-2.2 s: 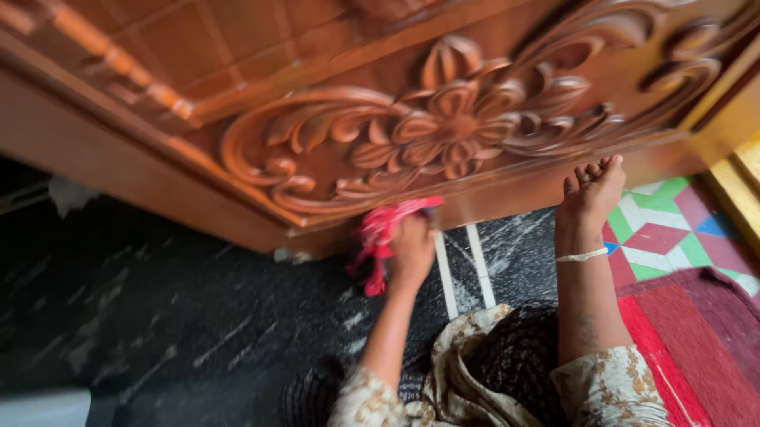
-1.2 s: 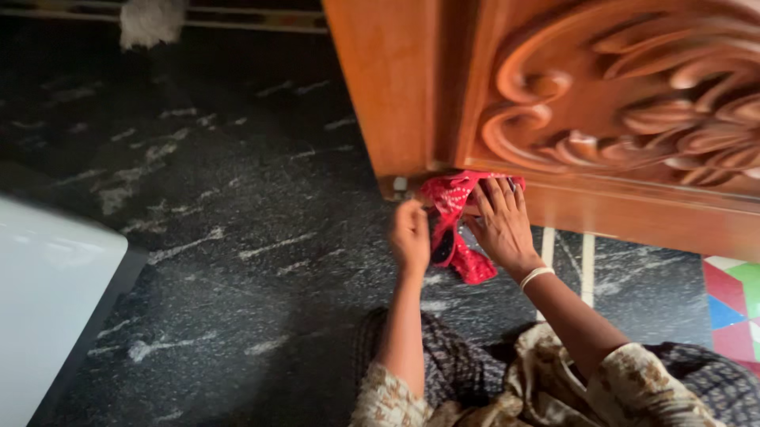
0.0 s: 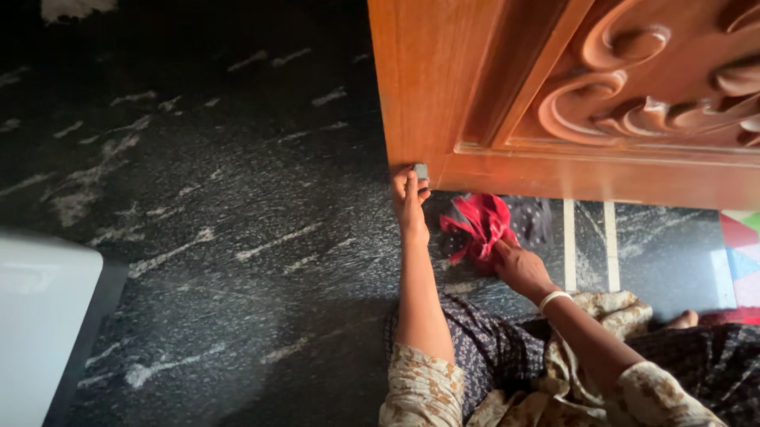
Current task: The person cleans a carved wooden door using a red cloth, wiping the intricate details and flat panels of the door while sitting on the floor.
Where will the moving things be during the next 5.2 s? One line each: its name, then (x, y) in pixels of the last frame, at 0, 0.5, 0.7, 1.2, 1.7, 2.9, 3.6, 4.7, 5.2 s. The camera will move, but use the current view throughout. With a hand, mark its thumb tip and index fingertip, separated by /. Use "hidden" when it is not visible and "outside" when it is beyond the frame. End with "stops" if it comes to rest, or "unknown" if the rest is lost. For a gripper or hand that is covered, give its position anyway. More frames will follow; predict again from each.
red and grey dotted cloth: (487, 228) (495, 241) (495, 240) (496, 229) (503, 228) (478, 236) (476, 232) (469, 234) (481, 229)
metal flip-down door stopper: (420, 173) (424, 173) (428, 175) (428, 188) (426, 189) (430, 202) (426, 189) hidden hidden
left hand: (410, 173)/(413, 170) (421, 172)/(416, 170) (426, 174)/(419, 168) (417, 185)/(419, 189) stops
right hand: (498, 264)/(497, 247) (509, 276)/(509, 265) (509, 274)/(507, 256) (505, 260)/(507, 244) (525, 215)/(544, 217) (440, 199)/(428, 184) (472, 217)/(465, 194) (445, 195)/(432, 178) (422, 187)/(409, 173)

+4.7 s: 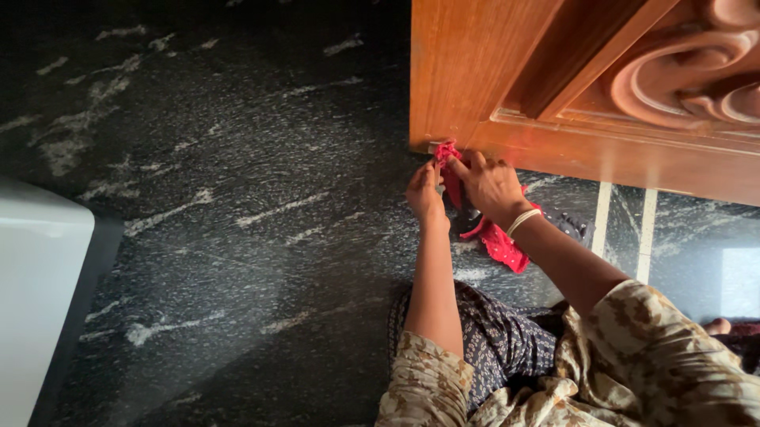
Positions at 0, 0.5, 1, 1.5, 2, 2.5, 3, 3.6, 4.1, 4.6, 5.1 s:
red and grey dotted cloth: (489, 223) (503, 218) (518, 207) (499, 236) (527, 229) (527, 229) (454, 217) (457, 219) (446, 221) stops
metal flip-down door stopper: hidden hidden (434, 168) (429, 172) (448, 150) stops
left hand: (430, 167)/(435, 161) (429, 168)/(435, 165) (425, 166)/(431, 160) (414, 172)/(422, 170) (477, 182)/(468, 173) (486, 209)/(491, 214) (367, 186)/(385, 179) (441, 149)/(419, 145) (424, 152)/(413, 149) (420, 150)/(420, 142) (429, 151)/(416, 151)
right hand: (466, 177)/(453, 156) (441, 166)/(427, 149) (470, 184)/(455, 161) (521, 231)/(507, 203) (566, 229)/(537, 200) (579, 205)/(559, 197) (523, 237)/(532, 223) (525, 243)/(532, 227) stops

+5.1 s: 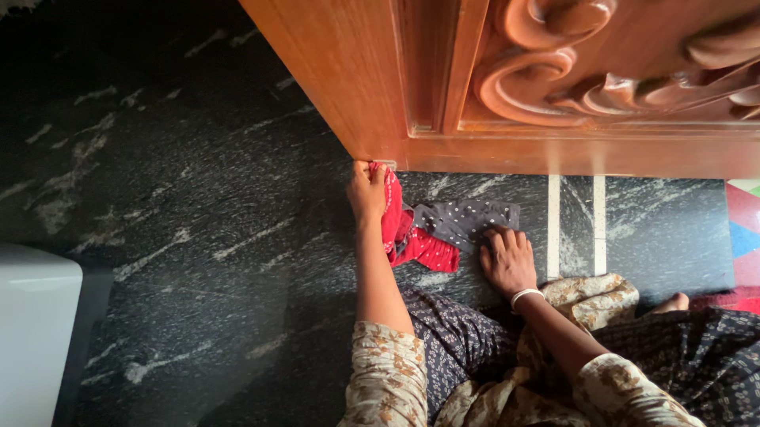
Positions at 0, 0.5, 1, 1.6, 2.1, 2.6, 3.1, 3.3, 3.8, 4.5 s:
red and grey dotted cloth: (413, 230) (411, 230) (399, 220) (418, 228) (421, 230) (421, 228) (418, 232) (416, 235) (377, 245) (397, 218)
left hand: (383, 167)/(372, 168) (378, 166)/(369, 167) (347, 168)/(336, 169) (399, 194)/(398, 174) (404, 206)/(396, 176) (414, 206)/(402, 194) (403, 201)/(387, 197) (398, 217)/(384, 210) (323, 238)/(315, 237) (377, 203)/(388, 195)
right hand: (483, 248)/(488, 232) (482, 249)/(487, 232) (483, 247)/(487, 230) (483, 245)/(488, 229) (483, 246)/(489, 230) (481, 244)/(487, 228) (493, 223)/(493, 222) (448, 237)/(456, 222) (457, 225)/(459, 218) (408, 208)/(401, 207)

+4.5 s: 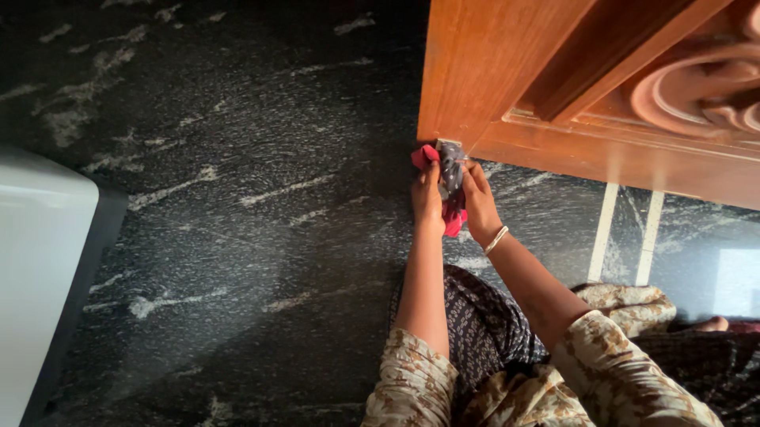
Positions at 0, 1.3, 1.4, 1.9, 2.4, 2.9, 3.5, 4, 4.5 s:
red and grey dotted cloth: (449, 180) (451, 174) (453, 178) (469, 198) (449, 198) (499, 143) (454, 177) (483, 159) (521, 157)
left hand: (433, 160)/(442, 156) (440, 156)/(421, 152) (441, 157)/(425, 153) (431, 150)/(433, 152) (427, 155)/(437, 154) (430, 156)/(438, 167) (425, 160)/(432, 160) (424, 148)/(426, 151) (431, 145)/(431, 144)
right hand: (464, 172)/(455, 169) (450, 169)/(440, 168) (451, 174)/(442, 171) (488, 192)/(485, 186) (450, 196)/(449, 178) (515, 146)/(531, 124) (464, 195)/(458, 163) (492, 191)/(480, 178) (533, 179)/(525, 172)

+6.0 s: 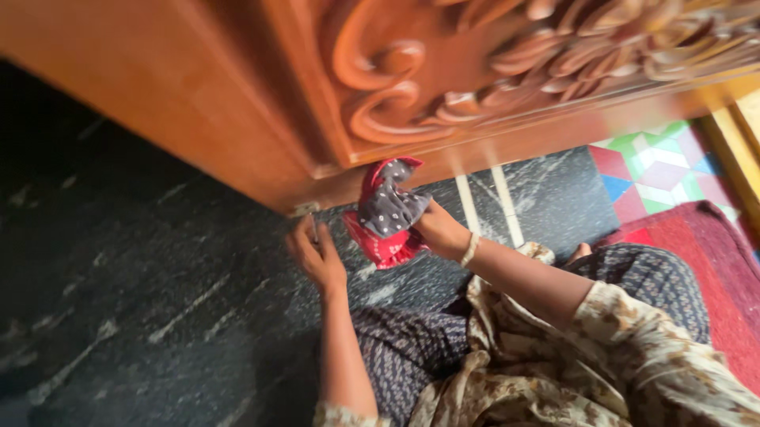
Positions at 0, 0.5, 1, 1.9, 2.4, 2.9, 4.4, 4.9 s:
red and grey dotted cloth: (387, 213) (380, 210) (409, 168) (606, 136) (568, 132) (574, 136) (561, 146) (582, 154)
left hand: (319, 228)/(304, 222) (369, 222)/(366, 216) (435, 162)/(430, 161) (641, 169)/(612, 136) (586, 144)/(572, 124) (590, 144)/(585, 124) (523, 155)/(541, 131) (547, 158)/(557, 125)
right hand: (396, 211)/(385, 202) (461, 228)/(440, 213) (555, 154)/(546, 143) (626, 128)/(614, 112) (615, 127)/(601, 120) (678, 118)/(670, 112) (611, 132)/(637, 105) (599, 149)/(601, 106)

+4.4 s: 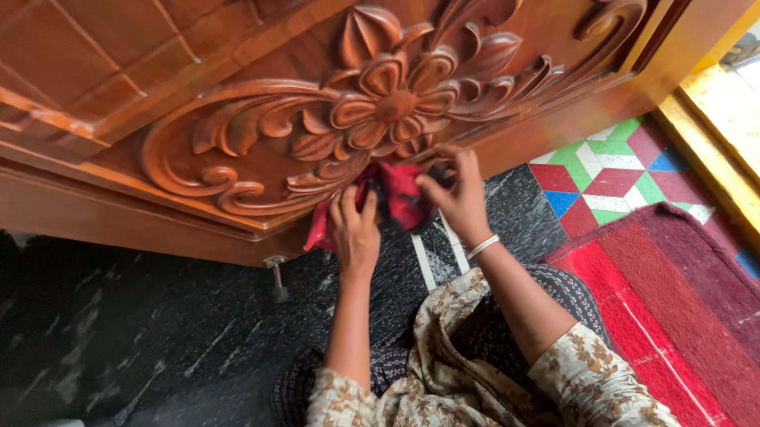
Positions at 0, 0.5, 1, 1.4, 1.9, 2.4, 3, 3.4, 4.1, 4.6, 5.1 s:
red and grey dotted cloth: (386, 199) (403, 203) (420, 181) (421, 176) (426, 170) (413, 175) (421, 168) (468, 151) (392, 180) (457, 151) (414, 174)
left hand: (366, 211)/(371, 190) (366, 215)/(349, 194) (387, 195)/(393, 180) (390, 194)/(400, 164) (394, 181)/(394, 177) (386, 193)/(385, 171) (413, 189)/(399, 167) (456, 183)/(449, 147) (380, 203)/(362, 180) (452, 187)/(434, 153) (398, 207)/(379, 175)
right hand: (418, 180)/(440, 150) (428, 192)/(424, 154) (450, 165)/(438, 156) (444, 156)/(452, 150) (469, 151)/(463, 151) (438, 165)/(432, 147) (436, 169)/(426, 148) (494, 141)/(494, 127) (398, 195)/(388, 168) (481, 147)/(472, 128) (417, 188)/(417, 158)

